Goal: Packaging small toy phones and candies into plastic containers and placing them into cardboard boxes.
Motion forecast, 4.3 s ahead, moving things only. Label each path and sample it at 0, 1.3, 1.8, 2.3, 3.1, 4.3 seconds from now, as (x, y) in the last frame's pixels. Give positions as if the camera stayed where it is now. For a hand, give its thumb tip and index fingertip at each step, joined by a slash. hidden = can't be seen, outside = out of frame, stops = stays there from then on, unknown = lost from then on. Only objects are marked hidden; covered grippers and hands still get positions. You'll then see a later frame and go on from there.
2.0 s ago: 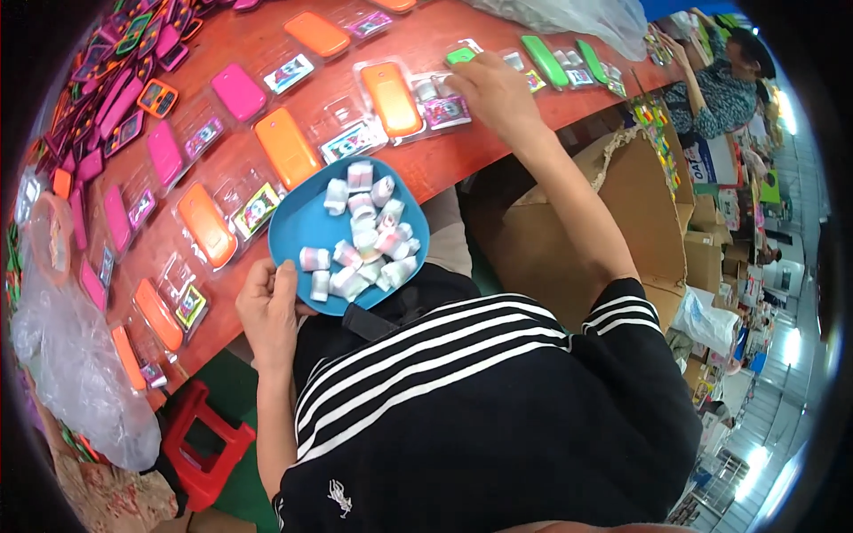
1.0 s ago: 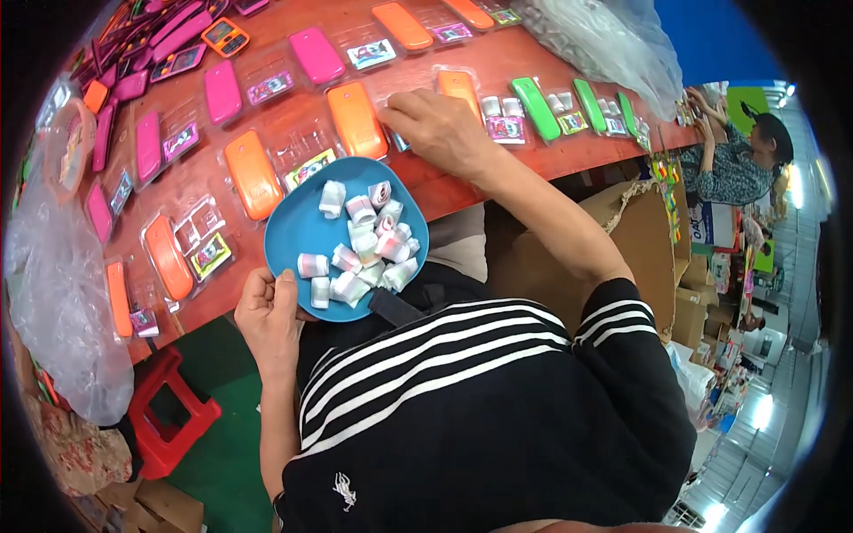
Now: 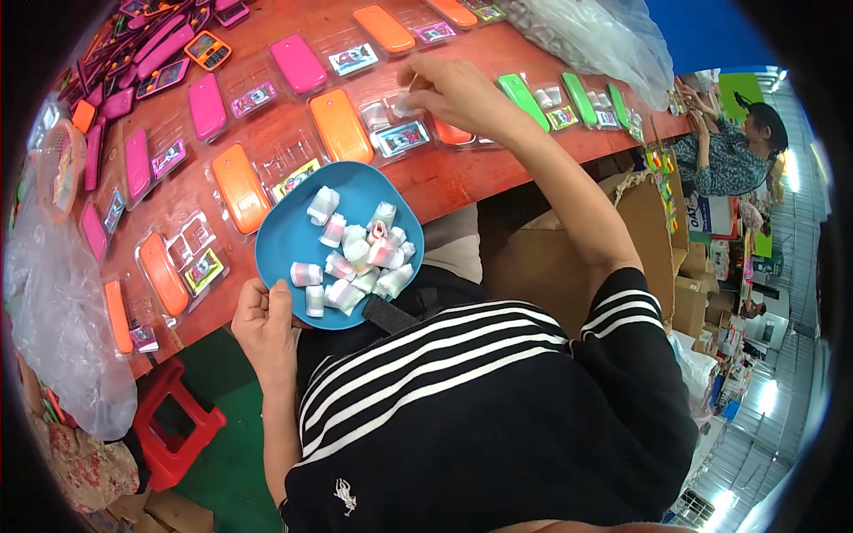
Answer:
blue plastic bowl: (339, 245) (342, 249) (334, 242) (310, 271) (283, 283) (281, 278)
left hand: (276, 282)/(282, 288) (280, 282)/(285, 287) (282, 274)/(287, 281) (263, 316)/(271, 320) (246, 335)/(251, 332) (243, 331)/(248, 327)
right hand: (408, 95)/(406, 84) (401, 107)/(401, 95) (354, 232)/(326, 223) (276, 151)/(275, 141) (304, 232)/(285, 232) (309, 142)/(299, 141)

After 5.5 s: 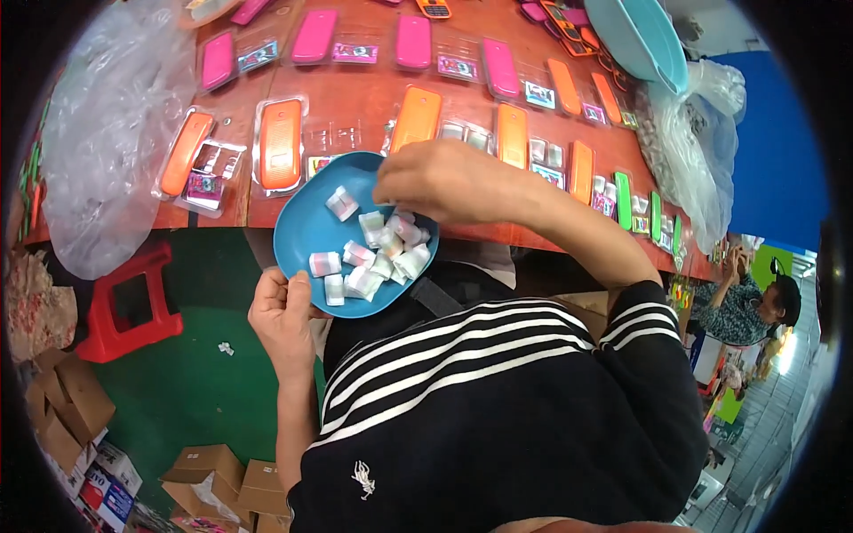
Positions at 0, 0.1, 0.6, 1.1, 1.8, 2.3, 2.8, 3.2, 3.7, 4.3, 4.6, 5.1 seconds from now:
blue plastic bowl: (355, 235) (346, 240) (324, 240) (315, 224) (340, 242) (328, 237) (335, 235) (327, 241) (317, 243) (305, 246) stops
small wrapped candy: hidden (355, 171) (321, 133) (313, 139) stops
small wrapped candy: hidden hidden hidden hidden hidden hidden (327, 216) (337, 132) (334, 147) (345, 141) (339, 146) (336, 140)
small wrapped candy: hidden hidden hidden hidden hidden (305, 233) (283, 251) stops
left hand: (297, 272)/(302, 274) (287, 279)/(292, 282) (272, 283)/(276, 286) (264, 270)/(270, 269) (291, 280)/(293, 287) (276, 279)/(281, 280) (280, 277)/(285, 277) (280, 284)/(282, 287) (273, 287)/(277, 290) (259, 291)/(265, 293) (261, 291)/(267, 292) (260, 298)/(265, 297)
right hand: (403, 201)/(388, 190) (370, 174)/(364, 160) (338, 124)/(323, 113) (368, 212)/(348, 192) (345, 206)/(345, 194) (325, 219)/(319, 184) (347, 207)/(343, 191) (352, 125)/(358, 117) (358, 131)/(359, 126) (372, 137)/(366, 123) (363, 134)/(364, 124) (384, 127)/(384, 122)

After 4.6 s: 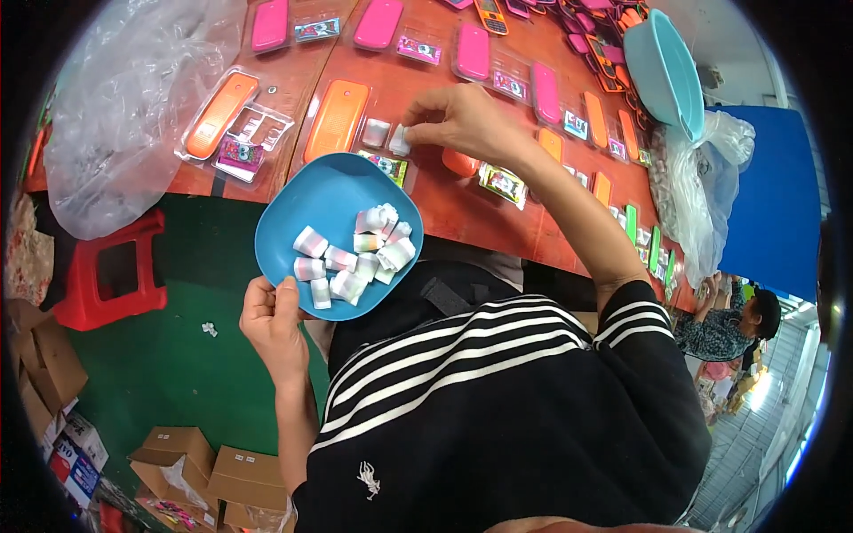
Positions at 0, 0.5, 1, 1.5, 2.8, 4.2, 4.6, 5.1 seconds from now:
blue plastic bowl: (339, 236) (336, 239) (289, 258) (276, 237) (268, 244) (272, 249) (275, 228) (292, 184)
small wrapped candy: (367, 243) (367, 243) (367, 243) (367, 243) (367, 243) (269, 122) (266, 125) hidden
small wrapped candy: hidden hidden hidden hidden (299, 219) (299, 219) (305, 125) (322, 36)
left hand: (282, 277)/(287, 279) (280, 285)/(285, 285) (252, 309)/(257, 313) (236, 292)/(243, 293) (231, 296)/(237, 295) (236, 304)/(242, 306) (233, 286)/(237, 288) (236, 235)/(239, 243)
right hand: (413, 133)/(413, 122) (433, 129)/(433, 125) (288, 150)/(263, 146) (309, 207)/(297, 192) (266, 119)/(263, 110) (305, 133)/(276, 130) (328, 192)/(305, 187) (333, 44)/(338, 33)

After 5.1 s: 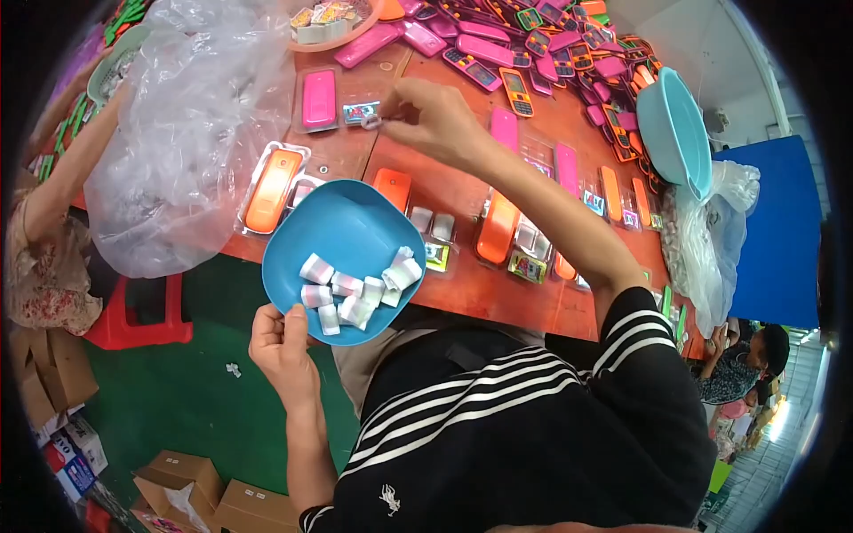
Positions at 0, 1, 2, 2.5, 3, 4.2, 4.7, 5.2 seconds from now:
blue plastic bowl: (344, 263) (354, 238) (366, 217) (370, 226) (371, 221) (416, 216) (432, 211) (439, 218)
small wrapped candy: (371, 120) (354, 95) stops
small wrapped candy: hidden hidden (440, 240) (378, 85) (378, 95) stops
small wrapped candy: (316, 269) (316, 269) (316, 269) (316, 269) (316, 269) (445, 118) (451, 114) (451, 114)
small wrapped candy: hidden hidden hidden (383, 247) (383, 247) (383, 247) (416, 237) (463, 183)
left hand: (292, 304)/(294, 311) (302, 277)/(303, 281) (314, 250)/(316, 253) (312, 262)/(314, 266) (313, 254)/(314, 257) (358, 240)/(356, 243) (381, 230)/(378, 232) (382, 236)/(378, 240)
right hand: (382, 130)/(386, 119) (354, 145)/(345, 131) (443, 239)/(437, 226) (379, 80)/(384, 77) (378, 85)/(384, 79) (444, 109)/(446, 106) (442, 235)/(435, 217) (483, 176)/(477, 171)

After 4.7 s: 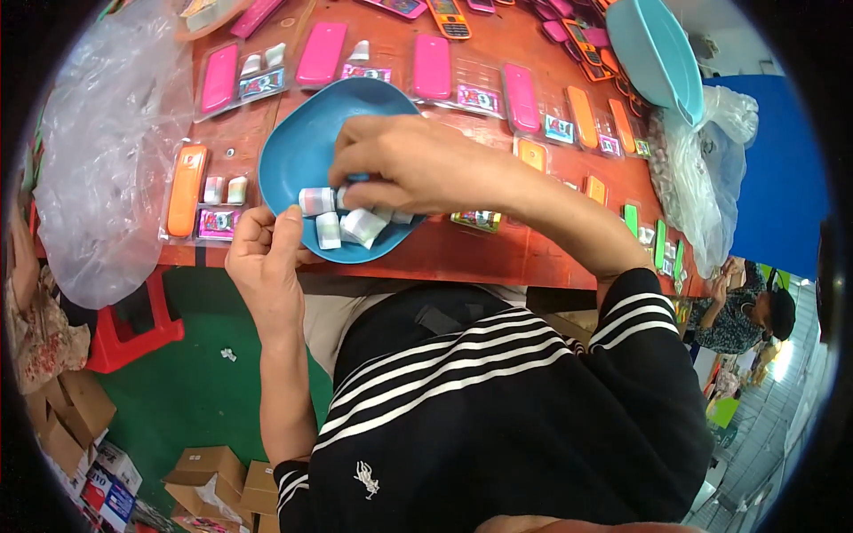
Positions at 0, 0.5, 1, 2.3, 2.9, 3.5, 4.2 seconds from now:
blue plastic bowl: (344, 171) (356, 176) (339, 176) (338, 181) (342, 181) (381, 176) (422, 187)
small wrapped candy: (346, 197) (382, 128) (382, 58) (388, 59) hidden hidden (388, 59)
small wrapped candy: hidden hidden hidden (285, 181) (285, 181) (285, 181) (467, 78)
left hand: (287, 207)/(289, 208) (293, 211)/(293, 215) (279, 212)/(283, 214) (273, 222)/(276, 226) (282, 222)/(283, 226) (317, 200)/(317, 208) (357, 204)/(355, 209)
right hand: (355, 197)/(346, 178) (385, 120)/(382, 115) (391, 61)/(387, 52) (387, 51)/(378, 47) (371, 57)/(365, 52) (397, 84)/(399, 61) (458, 66)/(471, 66)

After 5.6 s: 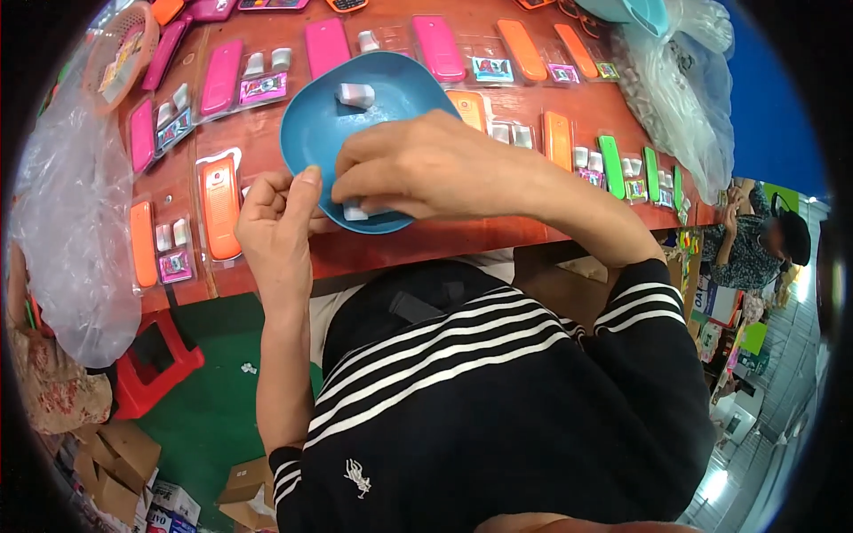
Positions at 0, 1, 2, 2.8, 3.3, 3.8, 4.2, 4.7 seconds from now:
blue plastic bowl: (369, 141) (344, 162) (352, 158) (397, 134) (421, 124) (465, 142) (455, 135) (458, 118)
small wrapped candy: (355, 209) (391, 43) hidden (398, 41) stops
small wrapped candy: (285, 235) (285, 235) (285, 235) (486, 43) (483, 45) stops
small wrapped candy: (355, 95) (355, 95) (355, 95) (355, 95) (355, 95) (510, 60) (488, 54) (505, 47)
left hand: (306, 167)/(304, 184) (279, 201)/(281, 205) (286, 193)/(289, 198) (325, 156)/(322, 172) (351, 139)/(345, 153) (401, 147)/(395, 155) (391, 140)/(385, 148) (396, 117)/(389, 127)
right hand: (371, 202)/(352, 189) (394, 52)/(401, 43) (380, 51)/(374, 43) (481, 35)/(487, 31) (475, 43)/(471, 30) (501, 62)/(502, 58) (479, 46)/(486, 44) (527, 148)/(519, 140)

